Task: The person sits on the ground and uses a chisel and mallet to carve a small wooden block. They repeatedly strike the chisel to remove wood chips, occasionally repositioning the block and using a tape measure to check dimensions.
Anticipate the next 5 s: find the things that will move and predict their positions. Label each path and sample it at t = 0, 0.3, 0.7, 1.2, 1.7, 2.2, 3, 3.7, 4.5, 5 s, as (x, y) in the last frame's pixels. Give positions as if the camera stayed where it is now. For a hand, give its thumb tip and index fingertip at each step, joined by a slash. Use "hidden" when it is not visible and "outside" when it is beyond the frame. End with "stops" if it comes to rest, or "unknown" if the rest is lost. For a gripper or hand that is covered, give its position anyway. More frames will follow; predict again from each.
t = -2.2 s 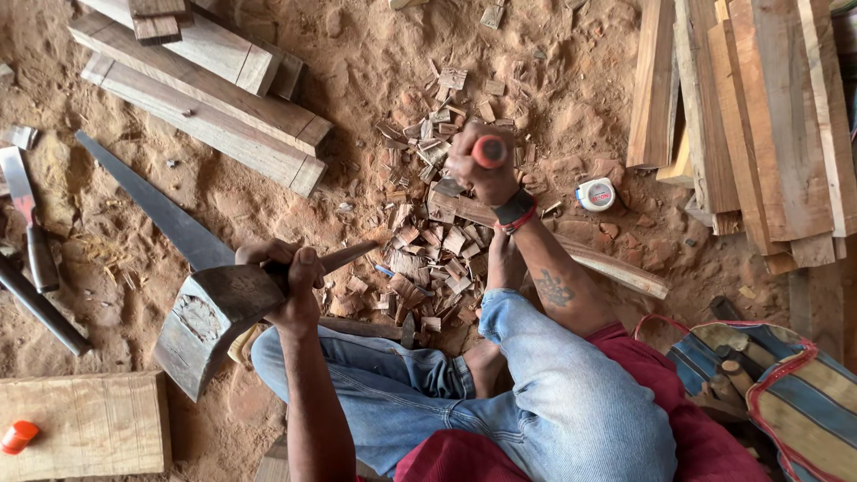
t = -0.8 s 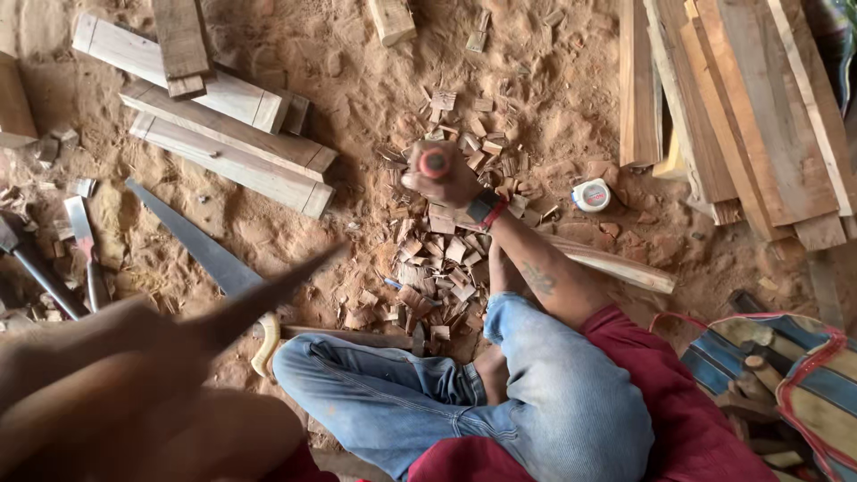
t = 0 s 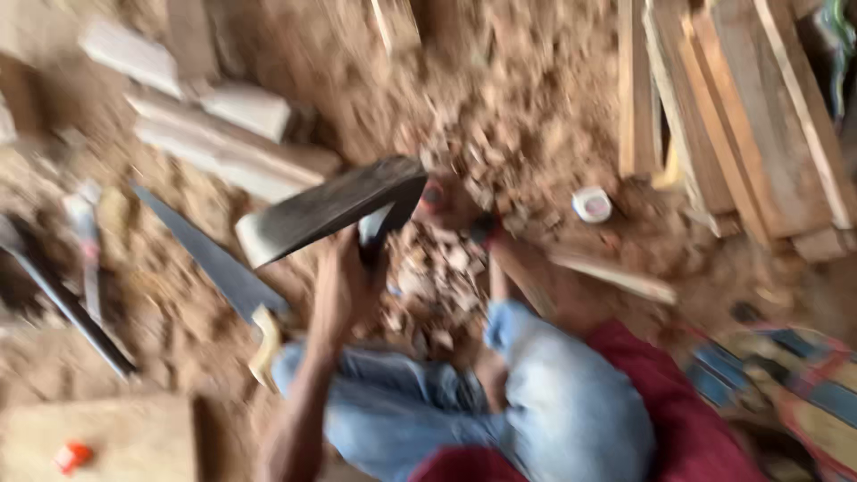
adze with steel head and dark wooden handle: (368, 214) (81, 304) (338, 196) (241, 297) (286, 292) (267, 301) (251, 292) (154, 326) (201, 273) (325, 228)
wide chisel with orange handle: (433, 197) (427, 199) (430, 195) (477, 185) (431, 178) (419, 146) (441, 173) (445, 207) (442, 212) (439, 214)
left hand: (392, 241)/(376, 246) (63, 403)/(101, 356) (371, 229)/(356, 242) (290, 243)/(280, 248) (326, 239)/(311, 248) (308, 250)/(293, 263) (283, 260)/(262, 257) (304, 289)/(298, 266) (299, 255)/(296, 241) (382, 259)/(373, 259)
right hand: (403, 214)/(408, 204) (407, 216)/(420, 209) (407, 205)/(412, 196) (439, 196)/(452, 202) (412, 197)/(430, 196) (398, 168)/(414, 163) (423, 198)/(440, 192) (419, 223)/(433, 214) (415, 234)/(424, 222) (416, 237)/(426, 227)

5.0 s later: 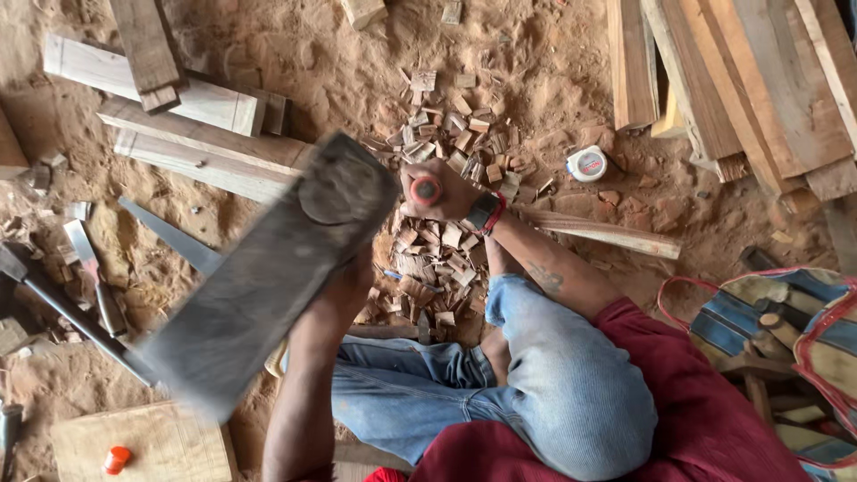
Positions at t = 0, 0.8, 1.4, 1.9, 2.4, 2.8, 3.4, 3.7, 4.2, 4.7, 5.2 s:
adze with steel head and dark wooden handle: (308, 221) (276, 243) (279, 298) (281, 303) (278, 311) (288, 322) (300, 295) (304, 292) (310, 300) (361, 268) (423, 198)
wide chisel with orange handle: (424, 190) (443, 122) (517, 97) (535, 94) (531, 100) stops
wooden plank with notched end: (556, 224) (556, 224) (556, 224) (556, 224) (529, 219) (516, 191) (528, 203) (543, 205) (549, 203) stops
left hand: (371, 244)/(363, 245) (343, 235)/(332, 235) (324, 249)/(308, 255) (326, 256)/(311, 262) (318, 256)/(303, 263) (326, 259)/(309, 268) (335, 239)/(324, 246) (339, 234)/(327, 240) (350, 238)/(336, 241) (391, 222)/(381, 231) (417, 251)/(428, 250)
right hand: (409, 214)/(418, 202) (439, 129)/(442, 119) (474, 151)/(479, 137) (493, 131)/(471, 106) (491, 204)/(502, 200) (499, 204)/(519, 157) (492, 201)/(503, 174) (507, 208)/(507, 167) (506, 209)/(510, 176) (492, 207)/(508, 163) (490, 215)/(509, 191)

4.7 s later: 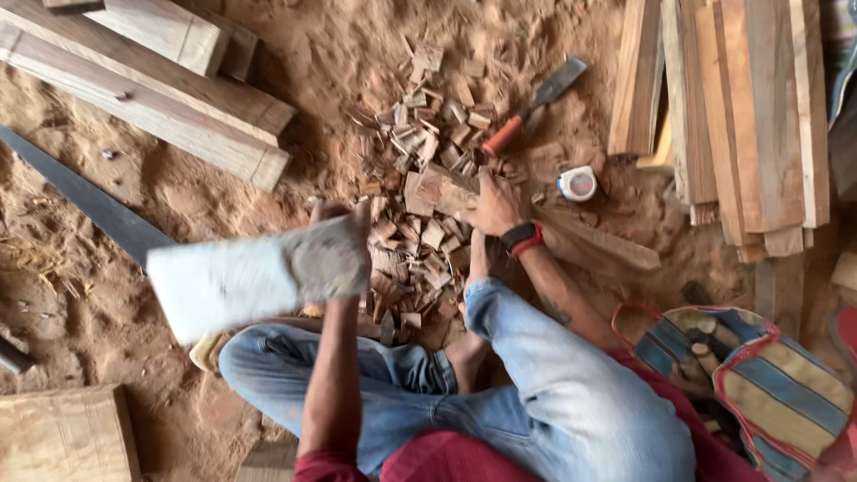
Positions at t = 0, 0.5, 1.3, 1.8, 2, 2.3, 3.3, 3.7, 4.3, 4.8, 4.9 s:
adze with steel head and dark wooden handle: (319, 261) (402, 195) (415, 189) (414, 197) (404, 172) (416, 189) (405, 152) (421, 178) (413, 192) (415, 198) (400, 187)
left hand: (361, 215)/(346, 222) (390, 253)/(398, 252) (406, 232)/(414, 238) (403, 236)/(411, 235) (387, 241)/(397, 240) (402, 246)/(411, 242) (377, 252)/(385, 233) (401, 235)/(408, 235) (402, 237)/(407, 237) (406, 239)/(413, 234) (395, 232)/(406, 227)
right hand: (459, 211)/(481, 168) (456, 219)/(477, 197) (451, 217)/(474, 191) (449, 221)/(473, 195) (453, 223)/(473, 196) (450, 223)/(473, 197) (448, 220)/(470, 197) (446, 218)/(470, 191) (445, 218)/(471, 183) (448, 218)/(467, 193) (445, 215)/(464, 189)

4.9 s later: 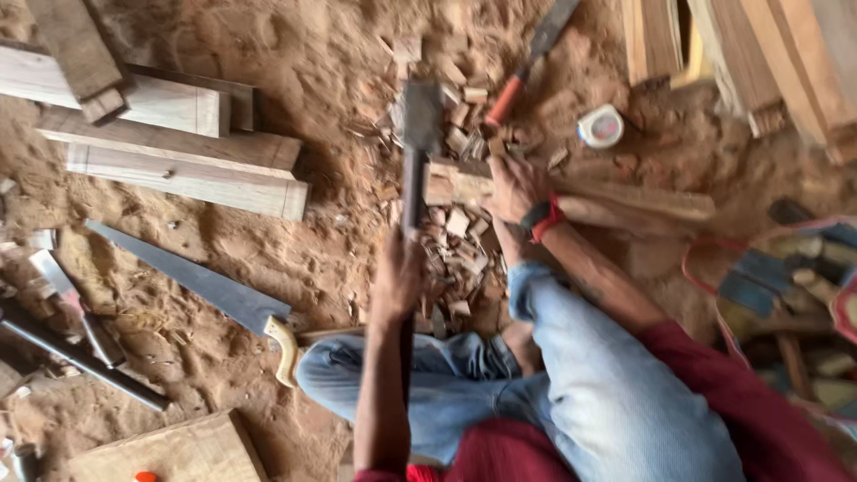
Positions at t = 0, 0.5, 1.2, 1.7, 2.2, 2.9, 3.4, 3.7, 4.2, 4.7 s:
adze with steel head and dark wooden handle: (414, 181) (422, 184) (435, 179) (423, 177) (237, 138) (372, 160) (134, 174) (427, 192) (402, 178) (121, 217)
left hand: (419, 226)/(431, 218) (426, 229)/(436, 238) (432, 214)/(444, 219) (417, 233)/(427, 228) (324, 280)/(351, 245) (392, 244)/(392, 238) (294, 289)/(313, 246) (424, 227)/(428, 215) (404, 240)/(412, 231) (312, 285)/(344, 284)

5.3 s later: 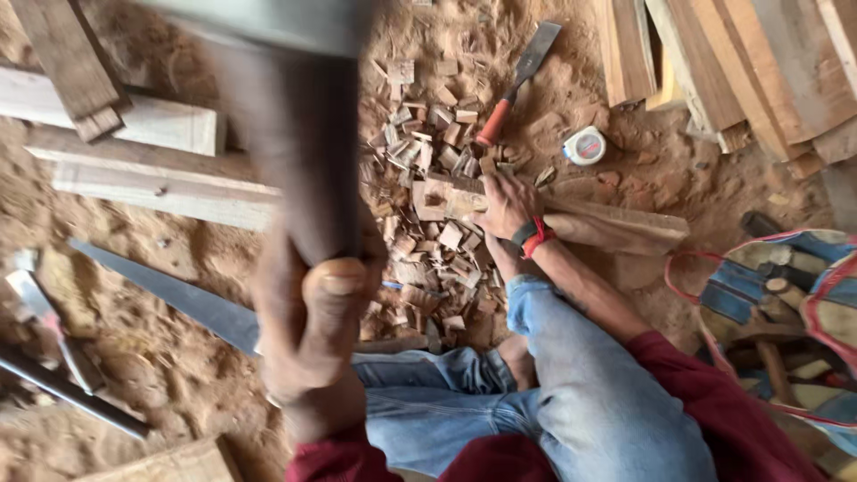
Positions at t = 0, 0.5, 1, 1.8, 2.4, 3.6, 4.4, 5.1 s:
adze with steel head and dark wooden handle: (308, 141) (373, 208) (382, 245) (390, 244) (407, 238) (392, 242) (388, 201) (419, 194)
wooden plank with notched end: (556, 214) (557, 209) (568, 208) (567, 199) stops
left hand: (330, 283)/(351, 255) (370, 263)/(378, 269) (384, 284)/(395, 291) (397, 280)/(403, 286) (415, 275)/(417, 282) (400, 277)/(406, 280) (403, 275)/(419, 273) (421, 257)/(436, 259)
right hand: (473, 215)/(487, 181) (464, 211)/(478, 161) (469, 208)/(481, 161) (476, 169)/(497, 132) (504, 192)/(481, 157) (490, 206)/(483, 168) (483, 209)/(500, 179) (483, 209)/(500, 175)

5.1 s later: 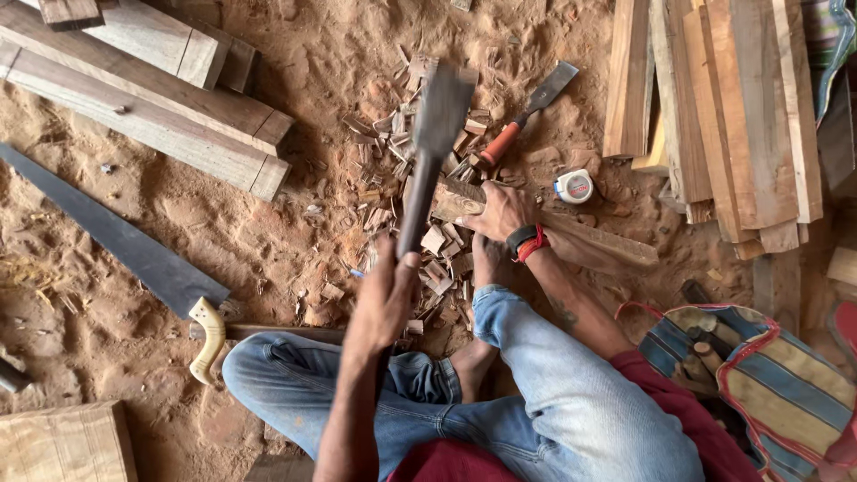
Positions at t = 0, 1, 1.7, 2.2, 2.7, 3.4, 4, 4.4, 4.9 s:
adze with steel head and dark wooden handle: (420, 190) (383, 144) (337, 135) (312, 129) (385, 143) (370, 132) (368, 149) (405, 233) (378, 245)
left hand: (409, 252)/(419, 258) (372, 260)/(383, 248) (352, 235)/(360, 213) (327, 261)/(347, 236) (375, 238)/(390, 232) (360, 238)/(374, 217) (361, 240)/(376, 239) (398, 265)/(398, 267) (376, 285)/(383, 291)

